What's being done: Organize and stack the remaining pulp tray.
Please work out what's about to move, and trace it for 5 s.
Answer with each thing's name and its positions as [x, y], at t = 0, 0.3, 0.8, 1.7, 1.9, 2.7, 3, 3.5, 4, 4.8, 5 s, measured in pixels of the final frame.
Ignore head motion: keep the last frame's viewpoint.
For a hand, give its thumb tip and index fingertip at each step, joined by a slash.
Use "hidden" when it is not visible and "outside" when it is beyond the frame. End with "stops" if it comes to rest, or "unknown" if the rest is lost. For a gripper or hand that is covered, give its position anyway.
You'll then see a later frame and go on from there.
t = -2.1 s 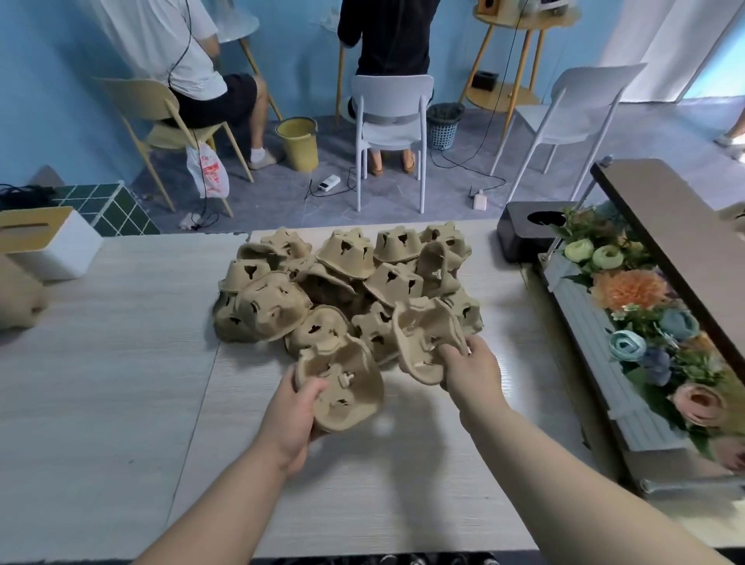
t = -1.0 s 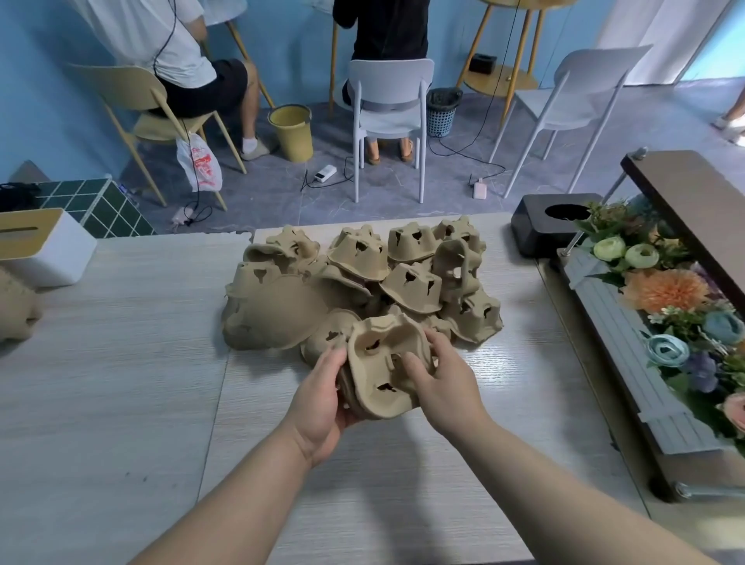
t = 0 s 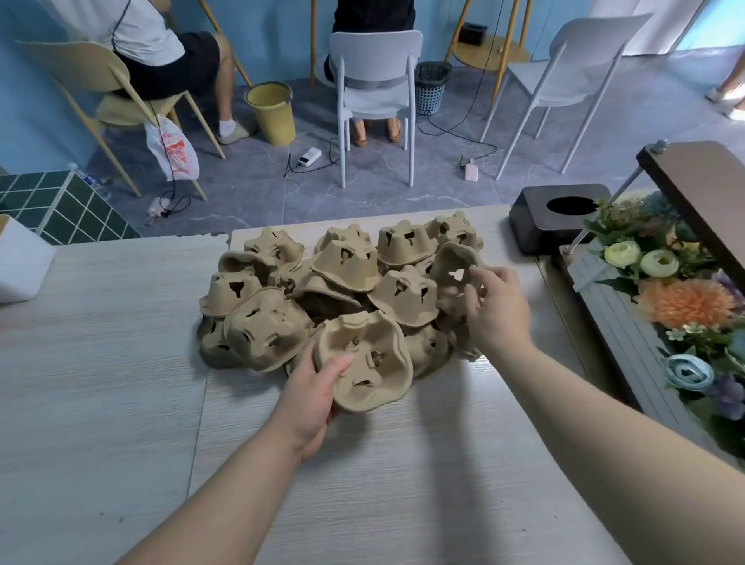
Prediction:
stack of brown pulp trays: [364, 360] [386, 371] [427, 412] [421, 405] [430, 388] [439, 421] [433, 420] [421, 419] [431, 416] [437, 430] [442, 426]
brown pulp tray: [456, 274] [491, 297] [510, 368] [492, 384] [466, 406] hidden hidden hidden hidden hidden hidden
brown pulp tray: [461, 334] [461, 334] [461, 334] [461, 334] [461, 334] [487, 372] [509, 404] [513, 423] [526, 398] [497, 390] [460, 418]
left hand: [353, 351]/[350, 325] [375, 365]/[376, 339] [420, 401]/[418, 376] [398, 391]/[414, 382] [401, 382]/[433, 391] [412, 417]/[417, 400] [406, 418]/[411, 402] [393, 420]/[395, 405] [404, 417]/[404, 402] [409, 405]/[415, 395] [406, 396]/[422, 393]
right hand: [469, 285]/[469, 268] [514, 318]/[512, 315] [535, 412]/[545, 395] [532, 394]/[530, 401] [498, 395]/[503, 416] [486, 377]/[496, 343] [505, 388]/[523, 357] [507, 425]/[510, 388] [541, 386]/[535, 392] [510, 396]/[524, 355] [484, 418]/[489, 372]

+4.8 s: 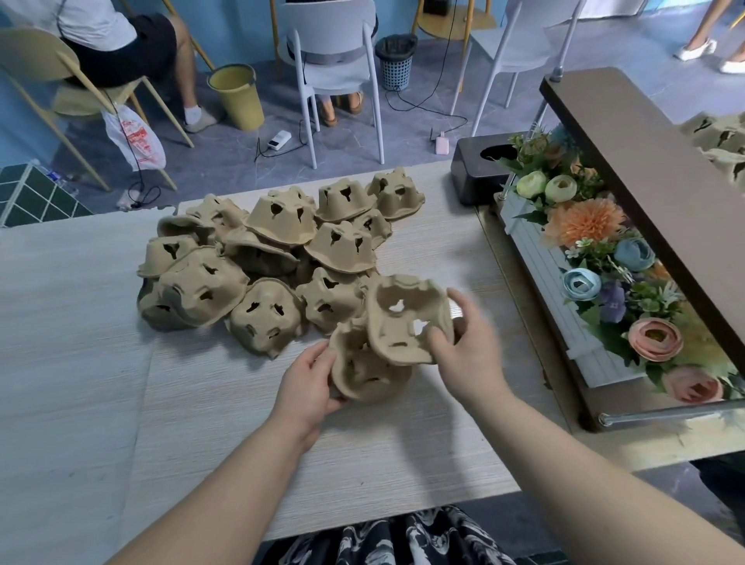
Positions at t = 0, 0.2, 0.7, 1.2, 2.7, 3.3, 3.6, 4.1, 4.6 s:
stack of brown pulp trays: [365, 367] [367, 361] [370, 347] [282, 309] [341, 286] [344, 286] [345, 284] [324, 294] [265, 290]
brown pulp tray: [409, 318] [375, 350] hidden hidden hidden hidden hidden hidden hidden
brown pulp tray: [341, 247] [341, 247] [341, 247] [335, 247] [420, 297] [430, 290] [400, 250] [345, 288] hidden
left hand: [336, 345]/[345, 337] [330, 335]/[349, 333] [350, 348]/[345, 329] [263, 303]/[263, 282] [316, 261]/[325, 267] [320, 268]/[323, 266] [324, 261]/[323, 253] [294, 252]/[325, 260] [247, 280]/[245, 269]
right hand: [428, 327]/[442, 289] [407, 351]/[413, 310] [398, 328]/[395, 322] [328, 275]/[348, 245] [436, 281]/[441, 258] [459, 282]/[456, 277] [425, 257]/[427, 234] [359, 288]/[359, 249] [335, 305]/[355, 263]

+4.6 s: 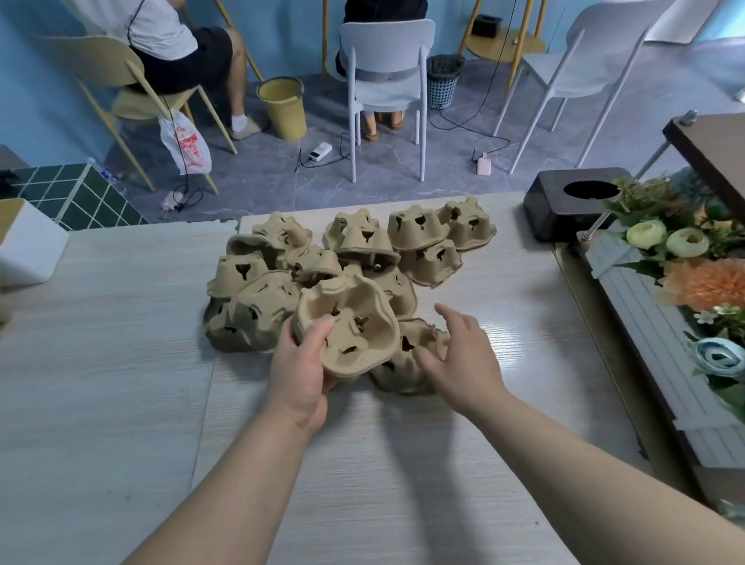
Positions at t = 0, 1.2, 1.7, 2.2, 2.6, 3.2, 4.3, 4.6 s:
stack of brown pulp trays: [348, 325] [389, 333] [429, 342] [438, 348] [442, 344] [433, 349] [362, 335] [369, 333]
brown pulp tray: [404, 358] [496, 317] [522, 354] [527, 369] [516, 312] [455, 338] hidden hidden
brown pulp tray: [517, 370] [517, 370] hidden hidden hidden hidden [442, 333] [451, 277]
left hand: [333, 315]/[327, 301] [374, 320]/[372, 304] [419, 327]/[413, 312] [426, 333]/[424, 317] [428, 323]/[425, 310] [412, 301]/[423, 305] [344, 323]/[344, 309] [360, 320]/[351, 305]
right hand: [416, 345]/[436, 300] [489, 337]/[511, 324] [527, 340]/[523, 377] [545, 351]/[554, 388] [530, 333]/[535, 302] [459, 342]/[465, 301] [444, 349]/[471, 298] [444, 299]/[498, 249]

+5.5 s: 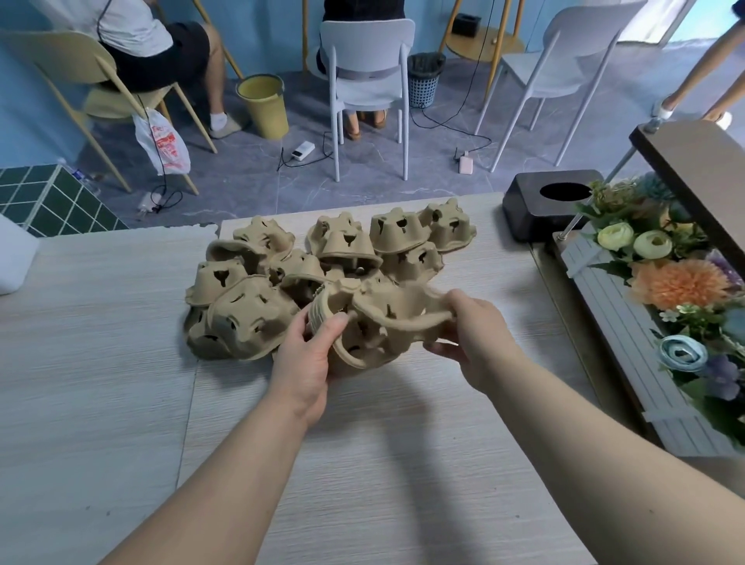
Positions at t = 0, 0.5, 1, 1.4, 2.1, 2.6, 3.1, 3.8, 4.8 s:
stack of brown pulp trays: [353, 328] [356, 335] [364, 297] [298, 188] [322, 241] [325, 260] [371, 240] [404, 269] [411, 326]
brown pulp tray: [403, 310] [387, 312] [369, 291] hidden hidden hidden hidden hidden hidden
brown pulp tray: [447, 225] [447, 225] [447, 225] [447, 225] [447, 225] [447, 225] [439, 238] [492, 262] [455, 308]
brown pulp tray: [399, 231] [399, 231] [399, 231] [387, 231] [396, 269] [401, 304] [418, 313] stops
left hand: [357, 314]/[338, 296] [351, 312]/[354, 294] [352, 281]/[348, 270] [283, 180]/[280, 176] [309, 239]/[308, 222] [311, 256]/[309, 240] [358, 237]/[357, 222] [389, 261]/[388, 251] [419, 320]/[386, 291]
right hand: [435, 309]/[419, 312] [417, 315]/[412, 292] [406, 273]/[396, 263] [378, 202]/[388, 190] [381, 259]/[379, 244] [404, 282]/[412, 255] [439, 249]/[440, 232] [498, 270]/[520, 233] [435, 310]/[459, 268]

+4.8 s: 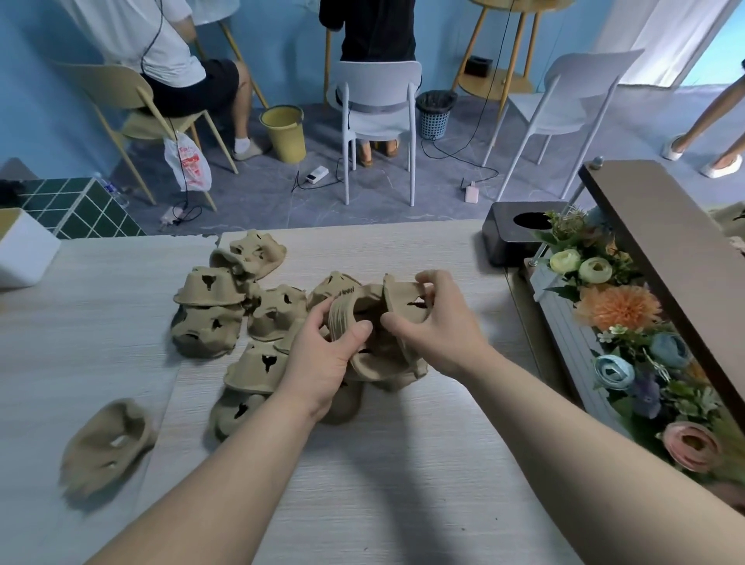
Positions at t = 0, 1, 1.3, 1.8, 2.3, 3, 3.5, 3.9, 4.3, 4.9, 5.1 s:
stack of brown pulp trays: [367, 332] [263, 322] [241, 321] [201, 298] [138, 275] [95, 310] [94, 317] [96, 306] [86, 298] [72, 308] [78, 313]
brown pulp tray: [405, 317] [291, 313] [238, 314] hidden hidden hidden hidden hidden hidden hidden hidden
brown pulp tray: [256, 252] [256, 252] [256, 252] [256, 252] [250, 252] [224, 298] [227, 302] [225, 300] [221, 268] [217, 261] [215, 277]
left hand: [371, 326]/[349, 299] [244, 306]/[262, 291] [194, 284]/[244, 290] [186, 291]/[189, 275] [119, 272]/[117, 259] [73, 305]/[87, 293] [81, 313]/[77, 299] [78, 301]/[89, 290] [67, 294]/[79, 281] [49, 303]/[56, 287] [52, 307]/[58, 293]
right hand: [384, 317]/[413, 281] [319, 291]/[320, 309] [266, 293]/[267, 291] [233, 264]/[233, 268] [224, 227]/[243, 224] [173, 291]/[189, 292] [171, 281]/[206, 265] [185, 280]/[196, 279] [170, 258]/[187, 253] [160, 269]/[169, 266] [160, 303]/[171, 295]

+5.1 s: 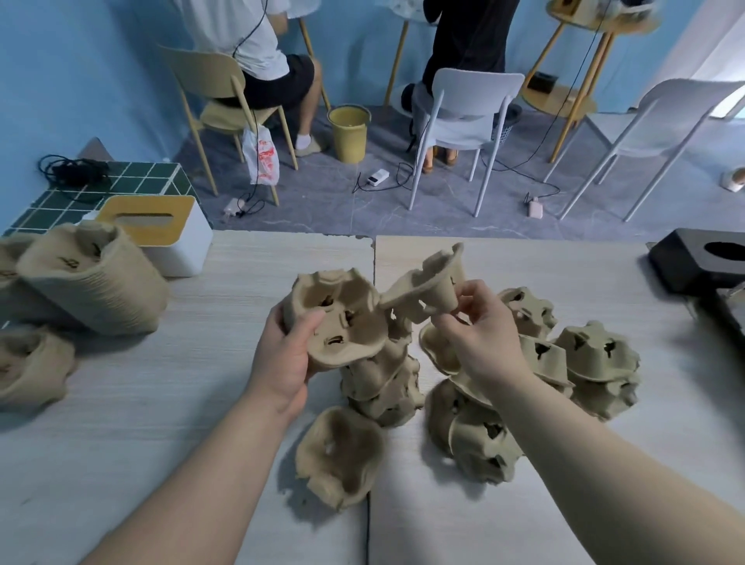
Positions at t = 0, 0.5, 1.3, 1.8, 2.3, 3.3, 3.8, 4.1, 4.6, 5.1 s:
stack of brown pulp trays: [335, 317] [400, 353] [444, 402] [278, 398] [255, 427] [268, 446] [284, 438] [291, 429] stops
brown pulp tray: [424, 285] [487, 330] [455, 388] hidden hidden hidden hidden hidden hidden hidden
brown pulp tray: [340, 457] [340, 457] [340, 457] [340, 457] [347, 473] [305, 406] [284, 431] hidden hidden hidden
brown pulp tray: [372, 373] [372, 373] [372, 373] [372, 373] [372, 373] [372, 373] [372, 373] [372, 373] [361, 367] [370, 344]
left hand: [318, 310]/[311, 294] [390, 339]/[373, 327] [445, 370]/[423, 350] [260, 394]/[262, 373] [240, 420]/[245, 407] [244, 405]/[269, 403] [276, 449]/[267, 398] [280, 448]/[265, 392] [273, 448]/[266, 395] [275, 445]/[271, 393]
right hand: [439, 315]/[448, 306] [508, 300]/[490, 322] [473, 364]/[456, 355] [378, 431]/[389, 430] [377, 471]/[397, 436] [341, 424]/[337, 420] [321, 443]/[330, 454] [367, 401]/[397, 391] [381, 364]/[392, 348] [402, 355]/[395, 340]

